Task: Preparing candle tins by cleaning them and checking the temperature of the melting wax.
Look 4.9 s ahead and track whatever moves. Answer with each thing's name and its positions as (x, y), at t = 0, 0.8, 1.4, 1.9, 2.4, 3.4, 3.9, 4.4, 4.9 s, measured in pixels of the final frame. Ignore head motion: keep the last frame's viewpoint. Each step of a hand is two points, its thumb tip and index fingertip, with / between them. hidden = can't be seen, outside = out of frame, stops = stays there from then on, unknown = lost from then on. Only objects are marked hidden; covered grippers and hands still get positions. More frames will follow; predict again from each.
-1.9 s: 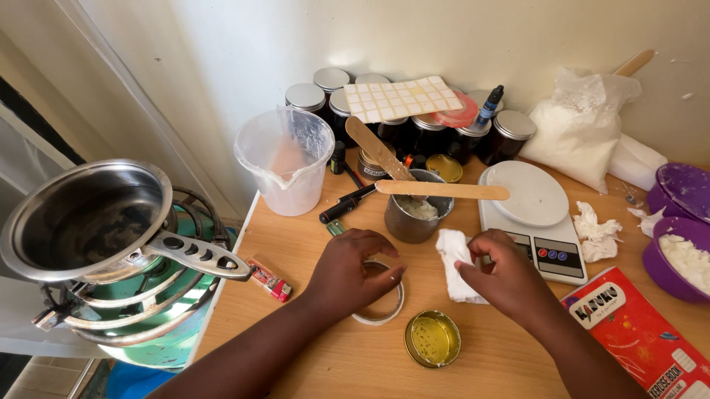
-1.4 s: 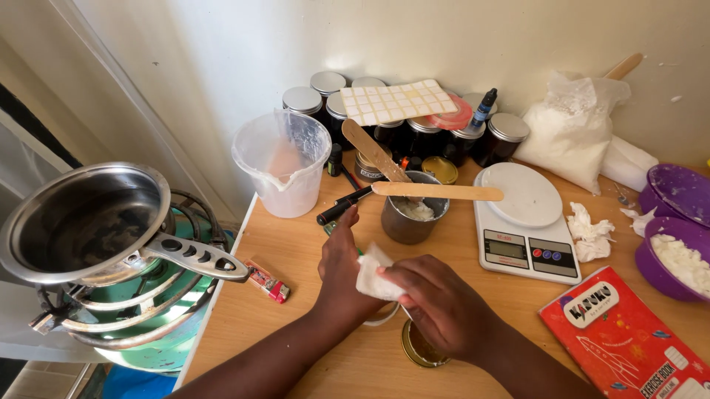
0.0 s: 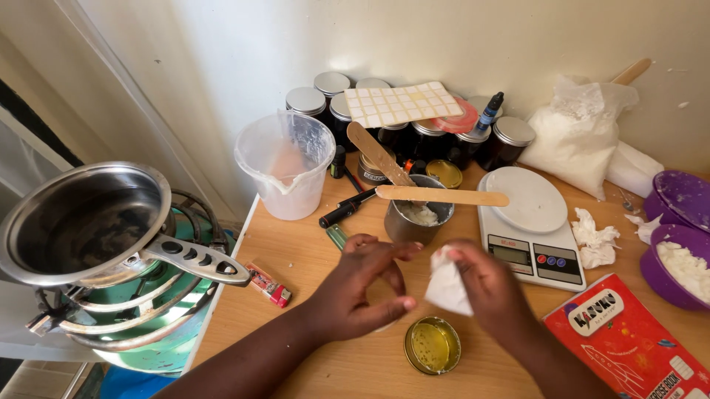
white paper tissue: (447, 284) (499, 261) (464, 228) (454, 241) (445, 255) (522, 267) (457, 285) (469, 280) (471, 271)
small gold candle tin: (432, 346) (432, 346) (432, 346) (432, 346) (432, 346) (411, 287) (400, 272) (424, 272) (444, 261)
left hand: (413, 305)/(418, 250) (417, 288)/(417, 277) (414, 284)/(414, 276) (414, 284)/(413, 278) (416, 288)/(414, 281) (421, 322)/(422, 248) (411, 298)/(403, 234) (429, 299)/(425, 241) (461, 289)/(437, 232)
right hand: (454, 261)/(441, 255) (504, 229)/(518, 257) (478, 239)/(470, 219) (472, 209)/(463, 205) (464, 261)/(440, 249) (535, 265)/(513, 260) (455, 276)/(448, 285) (471, 267)/(461, 259) (481, 283)/(470, 268)

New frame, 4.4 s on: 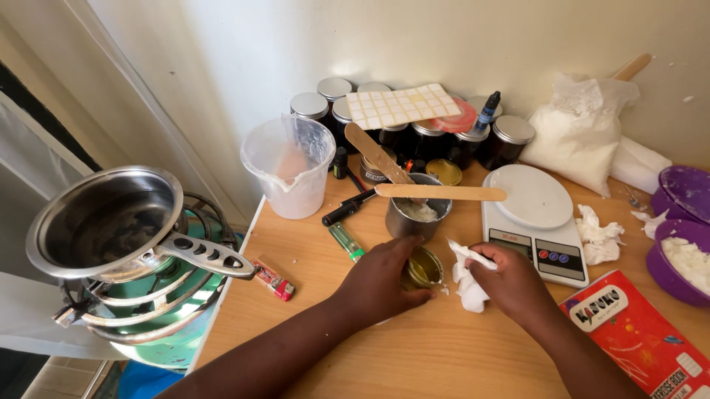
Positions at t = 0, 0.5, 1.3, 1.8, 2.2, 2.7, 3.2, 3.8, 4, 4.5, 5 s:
white paper tissue: (469, 277) (471, 269) hidden hidden (485, 294) (485, 290) (477, 294) (457, 284) (451, 284) (404, 258) (426, 250)
small gold candle tin: (422, 268) (441, 258) (484, 234) (458, 244) stops
thin white tape roll: (371, 291) (371, 291) (371, 291) (371, 291) (368, 290) (371, 261) (363, 213) (359, 207) (358, 202) stops
green lighter: (346, 242) (346, 242) (346, 242) (346, 242) (346, 242) (346, 242) (346, 242) (359, 251) (368, 237) (359, 231) (359, 231)
left hand: (427, 295)/(423, 239) (457, 284)/(434, 230) (490, 262)/(454, 200) (496, 289)/(457, 234) (384, 337)/(374, 319) (373, 301)/(376, 298) (355, 255)/(359, 247) (353, 254)/(360, 241) (355, 248)/(360, 244) (416, 293)/(396, 245) (443, 364)/(438, 279)
right hand: (471, 264)/(461, 257) (481, 280)/(470, 266) (457, 320)/(448, 317) (447, 319)/(414, 297) (487, 274)/(476, 263) (491, 273)/(477, 257) (483, 281)/(463, 265) (470, 277)/(454, 259) (464, 277)/(448, 260) (427, 251)/(426, 236) (441, 237)/(416, 244)

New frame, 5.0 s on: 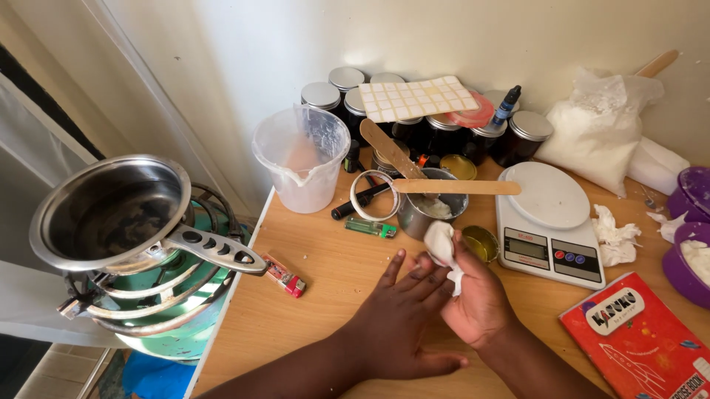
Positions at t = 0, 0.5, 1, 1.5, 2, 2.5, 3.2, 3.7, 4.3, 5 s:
white paper tissue: (442, 248) (438, 268) (384, 282) (356, 264) (331, 229) (409, 288) (398, 269) (407, 286) (400, 246) (429, 302)
left hand: (462, 367)/(455, 278) (450, 361)/(450, 350) (428, 346)/(424, 345) (185, 218)/(246, 240) (281, 232)/(312, 259) (299, 234)/(324, 261) (321, 238)/(332, 267) (333, 248)/(336, 274) stops
right hand: (458, 235)/(431, 242) (437, 242)/(438, 258) (408, 288)/(374, 278) (362, 254)/(352, 257) (323, 264)/(302, 267) (423, 272)/(415, 284) (422, 257)/(403, 267) (443, 275)/(411, 290) (414, 252)/(396, 244) (458, 285)/(428, 306)

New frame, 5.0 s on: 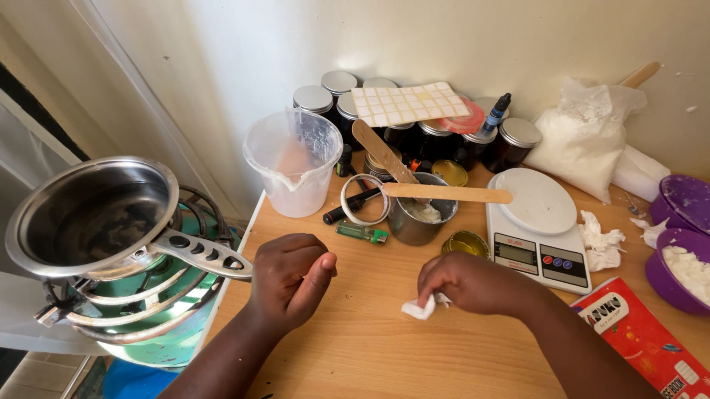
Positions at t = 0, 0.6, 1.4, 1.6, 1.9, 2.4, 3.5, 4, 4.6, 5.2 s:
white paper tissue: (420, 307) (421, 283) (433, 310) (486, 284) (481, 281) (447, 271) (440, 291) (501, 274) (450, 266) (412, 329)
left hand: (330, 253)/(326, 281) (330, 254)/(324, 284) (345, 265)/(331, 290) (345, 264)/(331, 289) (348, 264)/(332, 291) (346, 263)/(328, 289) (353, 264)/(329, 295) stops
right hand: (449, 290)/(420, 311) (453, 283)/(421, 286) (430, 292)/(417, 290) (486, 265)/(471, 256) (493, 279)/(477, 275) (468, 281)/(449, 273) (437, 282)/(425, 271) (516, 238)/(487, 241) (466, 277)/(451, 262) (432, 330)/(416, 330)

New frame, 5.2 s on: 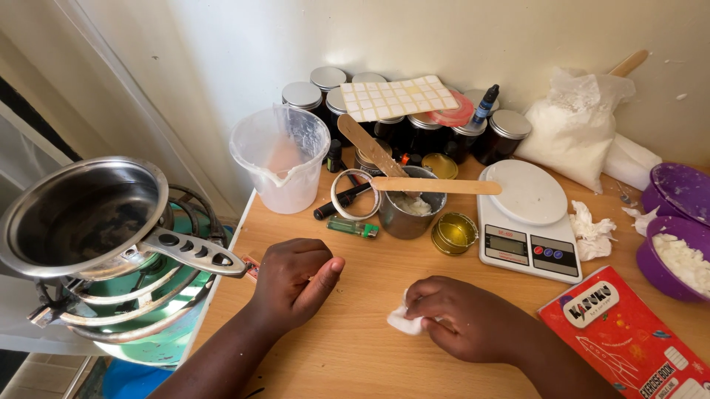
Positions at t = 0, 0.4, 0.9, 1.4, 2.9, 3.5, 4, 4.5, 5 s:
white paper tissue: (405, 320) (423, 313) (446, 292) (422, 284) (491, 331) (391, 265) (398, 272) (399, 260) (433, 290)
left hand: (338, 259)/(324, 284) (344, 260)/(323, 287) (345, 258)/(322, 288) (334, 254)/(317, 281) (355, 264)/(331, 287) (419, 277)/(394, 255) (408, 277)/(400, 257) (395, 283)/(407, 263) (433, 312)/(432, 295)
right hand: (425, 320)/(409, 321) (433, 309)/(420, 319) (437, 277)/(430, 252) (423, 281)/(412, 274) (493, 344)/(479, 321) (404, 265)/(397, 248) (458, 239)/(421, 231) (475, 257)/(403, 233) (480, 244)/(401, 238)

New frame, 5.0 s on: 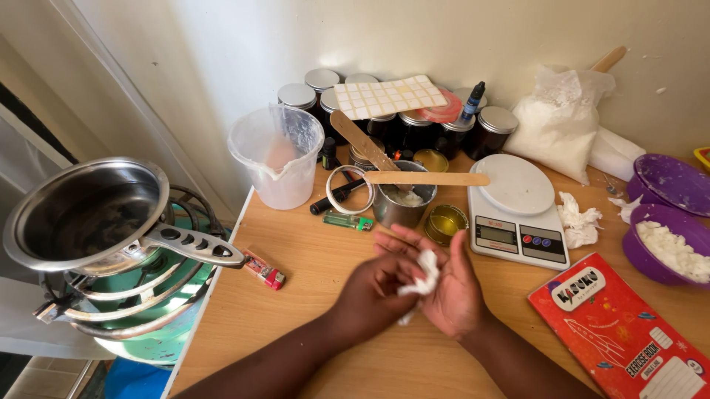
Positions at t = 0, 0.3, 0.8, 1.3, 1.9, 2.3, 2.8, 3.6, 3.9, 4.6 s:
white paper tissue: (423, 277) (382, 270) (428, 240) (391, 275) (401, 270) (416, 256) (374, 272) (388, 266) (393, 264) (399, 249)
left hand: (423, 298)/(422, 281) (382, 261)/(371, 248) (398, 294)/(417, 265) (373, 239)/(404, 281) (410, 288)/(388, 308) (323, 210)/(380, 210) (301, 208)/(357, 200) (313, 210)/(374, 207) (391, 240)/(407, 237) (398, 251)/(396, 244)
right hand: (465, 231)/(392, 229) (376, 300)/(381, 242) (429, 236)/(421, 219) (394, 271)/(378, 265) (398, 265)/(386, 264) (407, 257)/(415, 246) (382, 280)/(373, 274) (374, 284)/(369, 280) (388, 264)/(391, 256) (409, 256)/(401, 241)

